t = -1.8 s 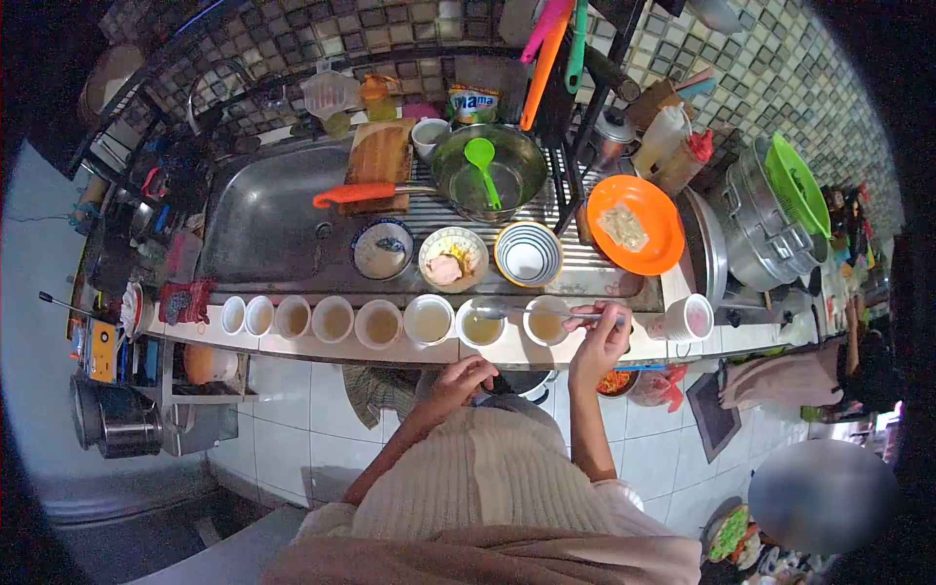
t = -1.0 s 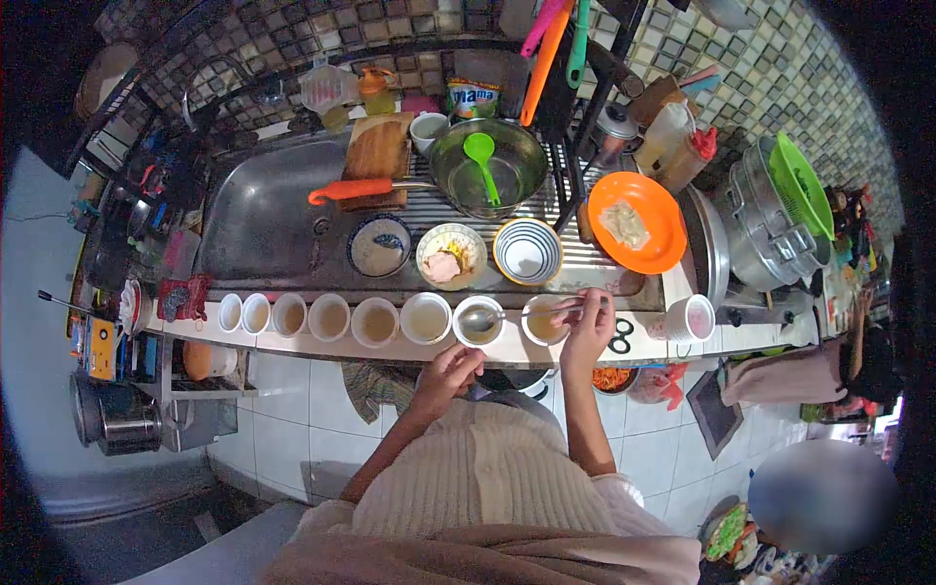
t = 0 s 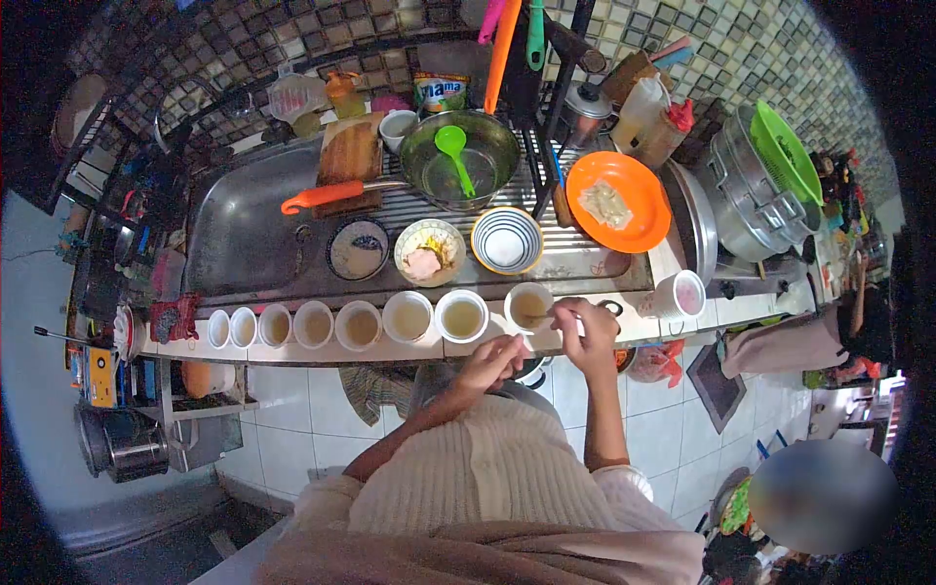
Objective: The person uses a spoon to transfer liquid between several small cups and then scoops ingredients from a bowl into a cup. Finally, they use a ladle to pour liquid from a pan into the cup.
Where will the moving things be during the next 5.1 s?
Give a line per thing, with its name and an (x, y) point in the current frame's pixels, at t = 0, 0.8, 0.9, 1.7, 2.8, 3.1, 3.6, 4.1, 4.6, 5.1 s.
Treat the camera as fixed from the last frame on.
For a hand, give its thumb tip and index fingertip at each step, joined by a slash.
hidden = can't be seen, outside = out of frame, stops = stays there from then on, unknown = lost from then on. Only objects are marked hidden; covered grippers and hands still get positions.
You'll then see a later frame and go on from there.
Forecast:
long metal spoon: (551, 314) (536, 311) (538, 303) (535, 306) (555, 308) (558, 315) (560, 311) (543, 307) (546, 301) (529, 309)
left hand: (521, 342)/(527, 357) (507, 330)/(518, 348) (507, 330)/(518, 347) (506, 335)/(517, 353) (513, 346)/(519, 362) (522, 380)/(523, 384) (484, 374)/(492, 378) (478, 381)/(484, 383) (456, 388)/(456, 384) (434, 384)/(436, 384)
right hand: (565, 305)/(563, 308) (531, 309)/(534, 309) (544, 296)/(546, 299) (539, 295)/(539, 298) (614, 317)/(596, 316) (628, 318)/(611, 311) (647, 301)/(637, 294) (561, 300)/(557, 294) (676, 313)/(680, 298) (550, 316)/(547, 312)

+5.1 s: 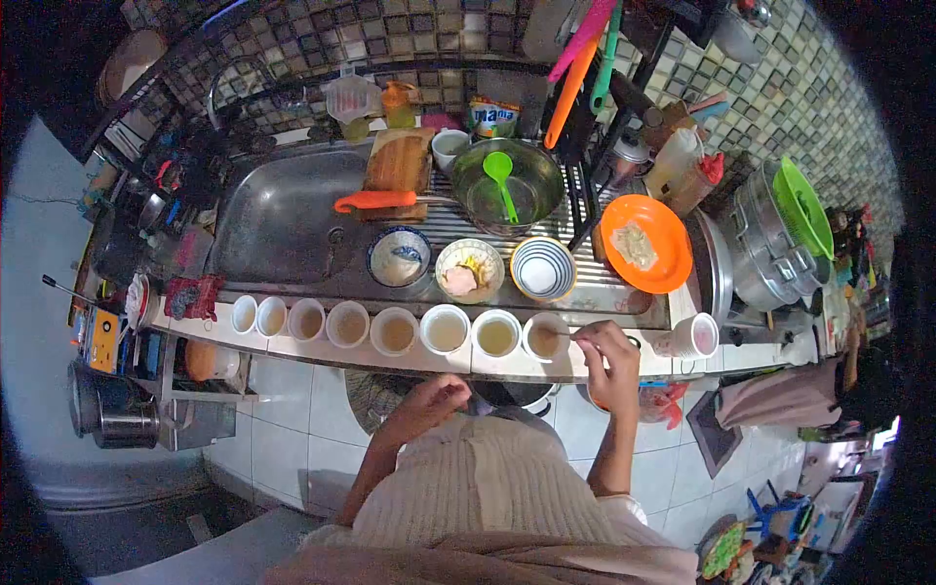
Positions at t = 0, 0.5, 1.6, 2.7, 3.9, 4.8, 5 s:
long metal spoon: (567, 333) (587, 325) (385, 331) (336, 320) (345, 321) (381, 326) (372, 322)
left hand: (466, 396)/(466, 397) (371, 413)/(378, 408) (204, 318)/(206, 315) (212, 314)/(220, 315) (206, 308)/(214, 310) (194, 303)/(202, 304) (192, 301)/(201, 303)
right hand: (586, 341)/(584, 338) (655, 341)/(649, 327) (393, 333)/(390, 326) (338, 321)/(339, 315) (383, 331)/(386, 325) (420, 324)/(420, 323) (416, 324)/(416, 319)

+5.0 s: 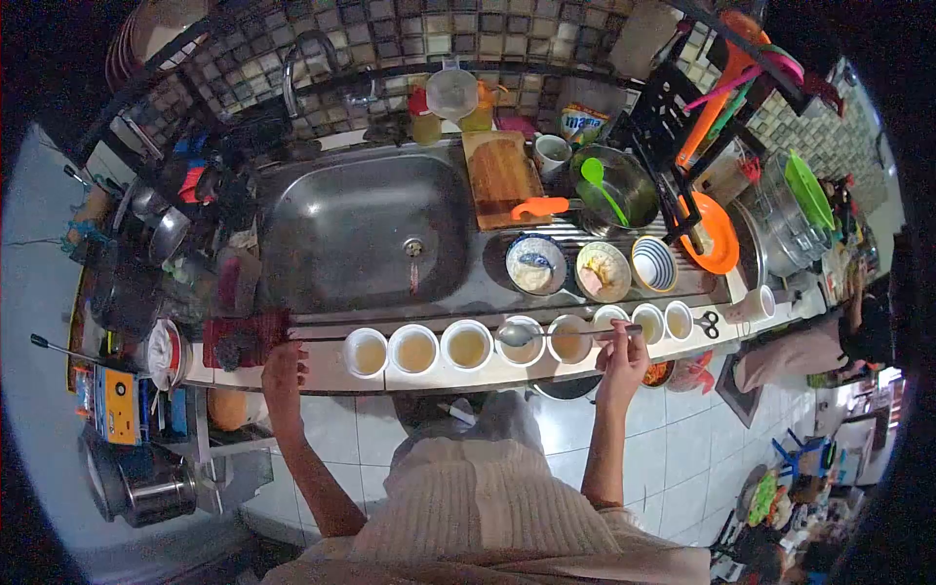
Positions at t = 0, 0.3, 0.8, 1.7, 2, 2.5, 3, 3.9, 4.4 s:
long metal spoon: (562, 333) (524, 337) (480, 341) (475, 339) (474, 336) (471, 344) (476, 348) (459, 360) (451, 355)
left hand: (289, 348)/(297, 347) (271, 373)/(280, 371) (252, 376)/(262, 373) (251, 387)/(258, 380) (256, 391)/(263, 383) (255, 381)/(266, 377) (256, 383)/(266, 380) (341, 366)/(335, 352) (328, 373)/(326, 361)
right hand: (624, 326)/(615, 322) (581, 337)/(575, 332) (491, 345)/(490, 339) (486, 324)/(487, 322) (482, 322)/(485, 315) (481, 339)/(482, 330) (499, 352)/(497, 344) (521, 353)/(523, 348) (488, 353)/(495, 350)

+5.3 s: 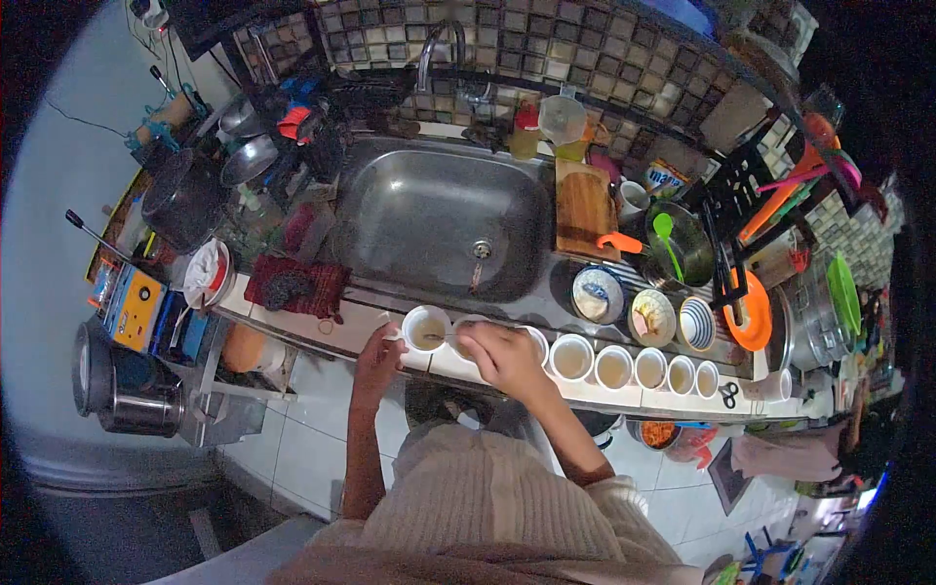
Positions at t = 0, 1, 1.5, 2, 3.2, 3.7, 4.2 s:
long metal spoon: (450, 336) (427, 323) (420, 324) (421, 323) (475, 331) (476, 334) (515, 327)
left hand: (399, 344)/(396, 327) (405, 340)/(411, 324) (406, 339)/(410, 320) (408, 341)/(414, 322) (457, 354)/(470, 368) stops
right hand: (468, 340)/(466, 332) (419, 315)/(415, 313) (428, 320)/(416, 315) (431, 320)/(418, 316) (483, 331)/(478, 324) (487, 333)/(481, 324) (547, 307)/(542, 307)

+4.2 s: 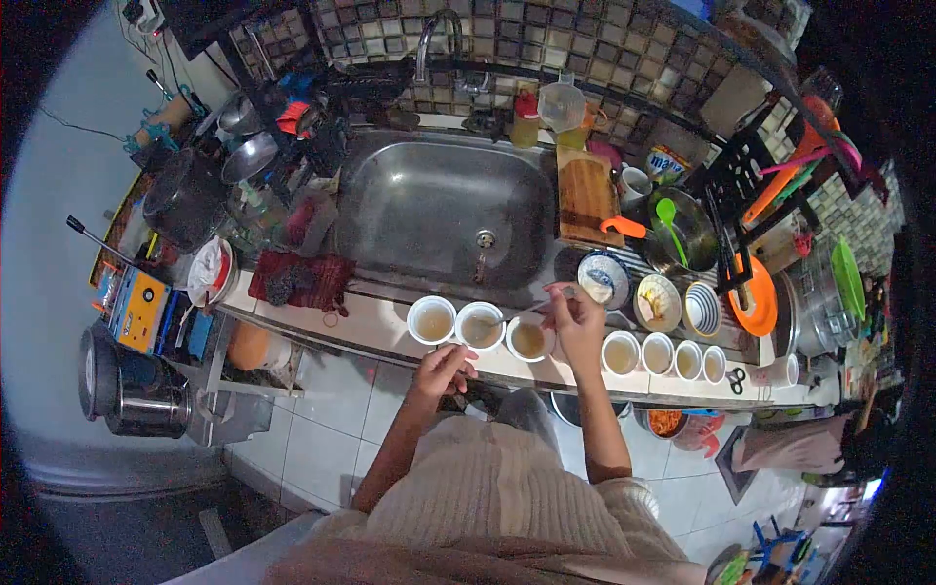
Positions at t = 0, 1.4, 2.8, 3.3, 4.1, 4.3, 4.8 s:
long metal spoon: (521, 313) (488, 316) (579, 330) (553, 332) (543, 344) (550, 332) (582, 340)
left hand: (463, 348)/(473, 359) (469, 345)/(485, 360) (494, 361)/(506, 377) (523, 354)/(531, 372) (522, 353)/(529, 374) (522, 353)/(529, 373) (533, 367)/(539, 386)
right hand: (553, 293)/(548, 292) (497, 315)/(498, 304) (623, 333)/(620, 326) (569, 329)/(569, 322) (549, 348)/(548, 340) (553, 338)/(551, 330) (619, 361)/(613, 356)

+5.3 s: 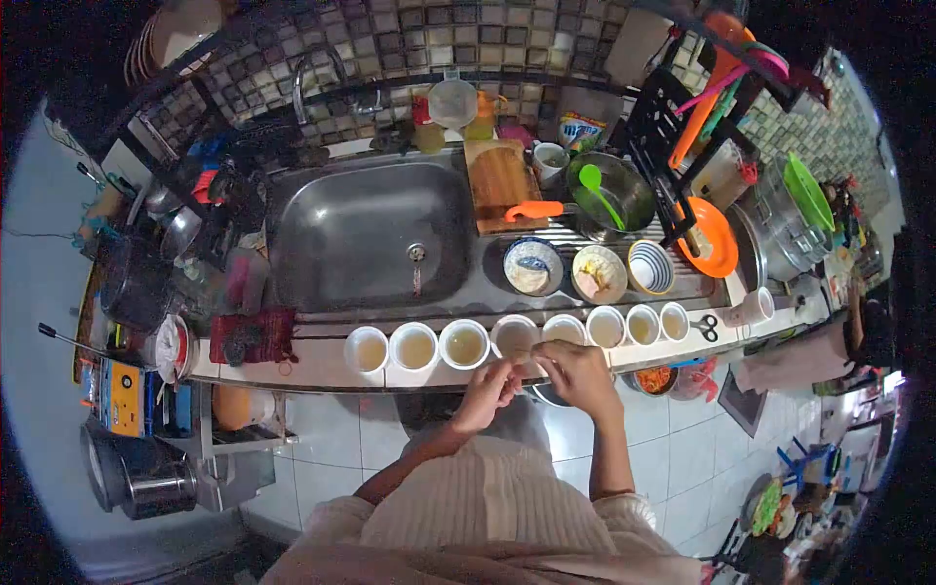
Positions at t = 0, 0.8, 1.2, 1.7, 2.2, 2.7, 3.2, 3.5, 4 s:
long metal spoon: (529, 352) (529, 336) (590, 334) (583, 339) (601, 329) (659, 314) (638, 324) (641, 328) (688, 322)
left hand: (507, 360)/(522, 377) (510, 359)/(520, 375) (531, 379)/(537, 392) (559, 364)/(570, 382) (563, 367)/(568, 378) (608, 355)/(613, 364) (612, 349)/(620, 360) (612, 352)/(620, 361) (651, 352)/(650, 357)
right hand: (548, 359)/(543, 351) (532, 336)/(533, 328) (649, 335)/(640, 336) (589, 342)/(588, 335) (609, 331)/(604, 325) (678, 307)/(675, 305) (644, 330)/(638, 324) (648, 338)/(643, 334) (704, 320)/(699, 321)

